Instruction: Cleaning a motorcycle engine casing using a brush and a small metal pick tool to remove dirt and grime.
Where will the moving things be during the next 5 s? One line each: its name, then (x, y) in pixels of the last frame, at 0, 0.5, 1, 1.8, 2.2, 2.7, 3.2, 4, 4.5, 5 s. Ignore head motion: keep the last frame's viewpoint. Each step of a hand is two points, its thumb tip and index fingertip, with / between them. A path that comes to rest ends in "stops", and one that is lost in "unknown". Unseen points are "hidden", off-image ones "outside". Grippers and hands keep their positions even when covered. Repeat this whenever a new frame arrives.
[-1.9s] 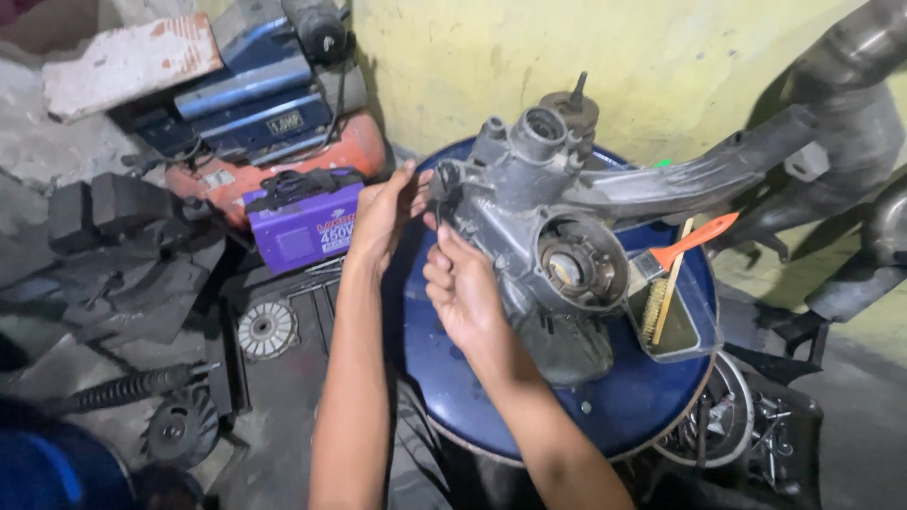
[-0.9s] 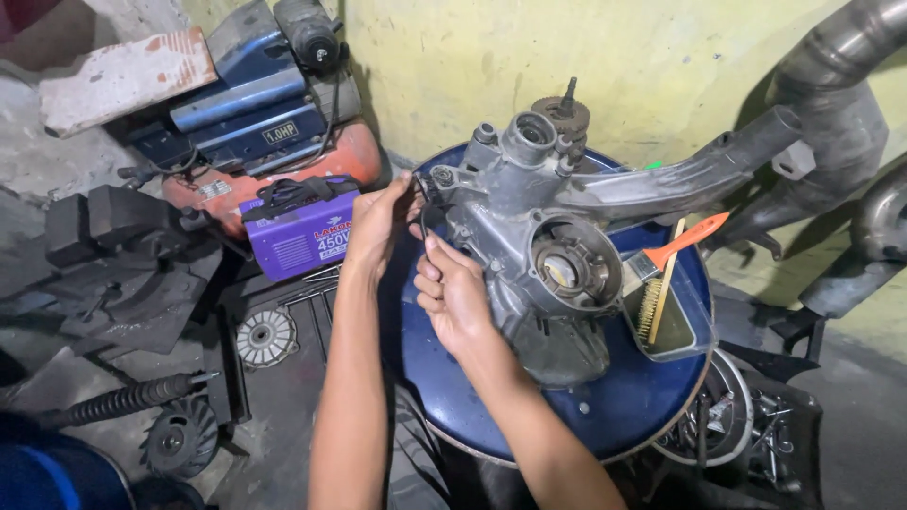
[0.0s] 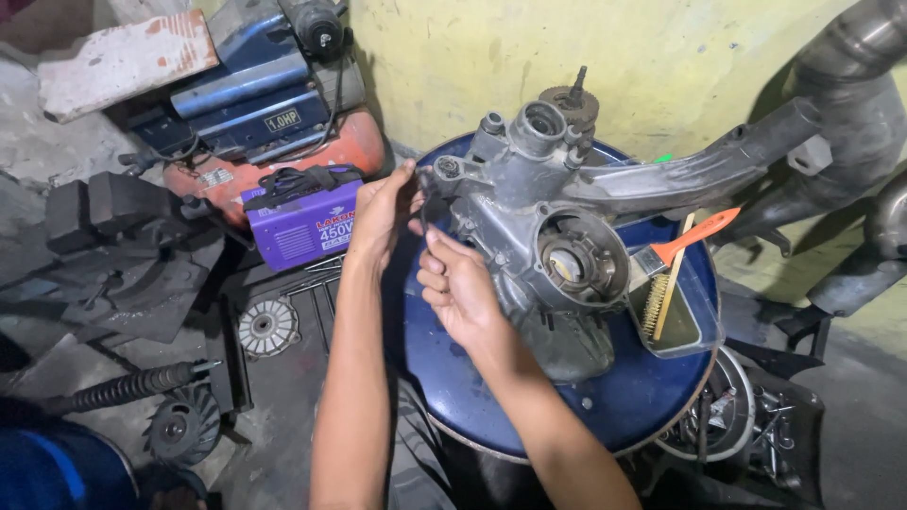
small black cleaning brush: (424, 213) (427, 212) (428, 213) (481, 227) (474, 224) (470, 214) (474, 182) (443, 179) (466, 179) (474, 157)
left hand: (417, 166)/(428, 176) (417, 160)/(427, 171) (419, 169)/(427, 178) (466, 184)/(437, 156) (450, 192)/(436, 160) (425, 165)/(429, 167) (426, 178)/(423, 172) (425, 175)/(435, 161) (450, 184)/(438, 156) (451, 186)/(437, 160)
right hand: (429, 232)/(414, 220) (429, 235)/(413, 222) (429, 233)/(412, 220) (482, 257)/(475, 238) (477, 243)/(479, 223) (474, 238)/(462, 225) (490, 205)/(481, 181) (464, 195)/(448, 176) (485, 191)/(470, 177) (487, 179)/(473, 165)

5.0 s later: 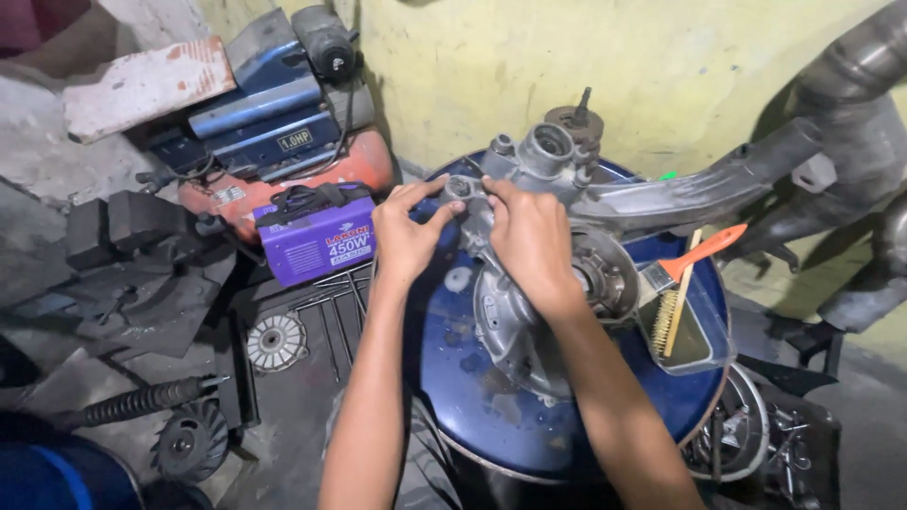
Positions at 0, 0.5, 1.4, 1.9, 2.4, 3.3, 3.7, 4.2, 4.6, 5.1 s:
small black cleaning brush: (483, 178) (491, 179) (505, 189) (508, 196) (506, 190) (504, 187) (503, 187) (503, 189) (500, 188) (513, 193)
right hand: (496, 199)/(482, 186) (512, 195)/(496, 184) (529, 214)/(517, 205) (544, 216)/(522, 201) (534, 210)/(519, 198) (540, 212)/(520, 201) (534, 216)/(517, 204) (535, 218)/(517, 209) (531, 213)/(518, 208) (544, 216)/(531, 212)

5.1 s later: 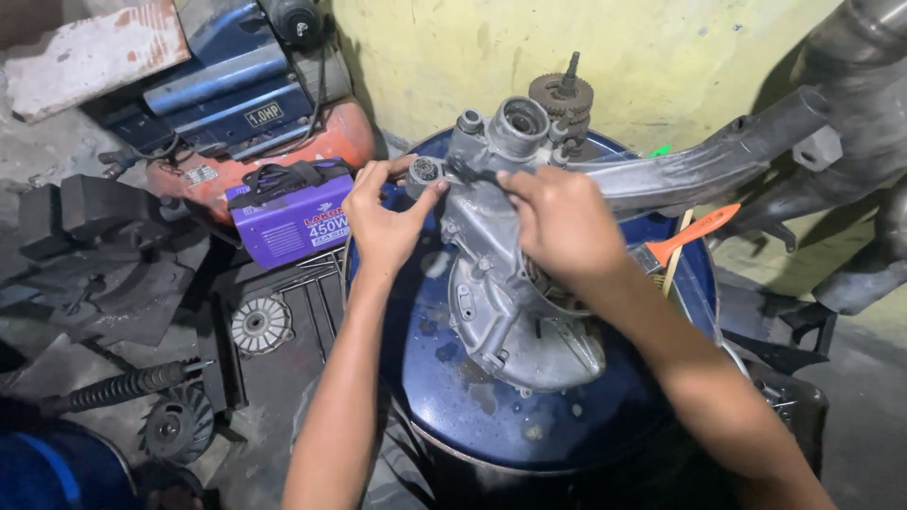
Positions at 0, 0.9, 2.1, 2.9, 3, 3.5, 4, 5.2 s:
small black cleaning brush: (485, 176) (486, 193) (479, 173) (477, 169) (490, 181) (473, 176) (455, 166) (441, 177)
left hand: (442, 183)/(418, 162) (439, 185)/(415, 162) (437, 187)/(417, 162) (438, 187)/(417, 160) (436, 187)/(416, 160) (426, 182)/(414, 164) stops
right hand: (519, 201)/(505, 196) (520, 209)/(512, 207) (520, 202)/(499, 186) (514, 202)/(494, 188) (520, 201)/(505, 194) (507, 202)/(484, 191) (487, 197)/(469, 190) (483, 213)/(457, 194)

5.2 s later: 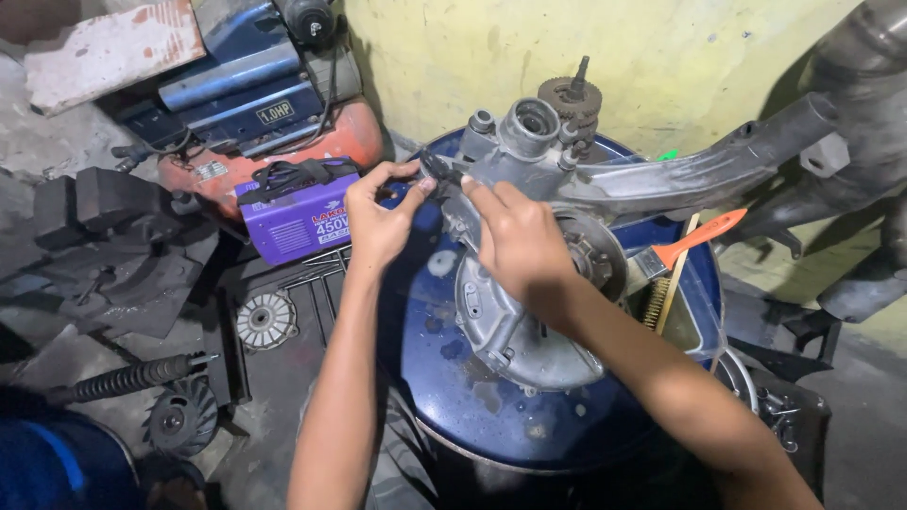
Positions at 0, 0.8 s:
right hand: (492, 211)/(467, 192) (495, 194)/(467, 173)

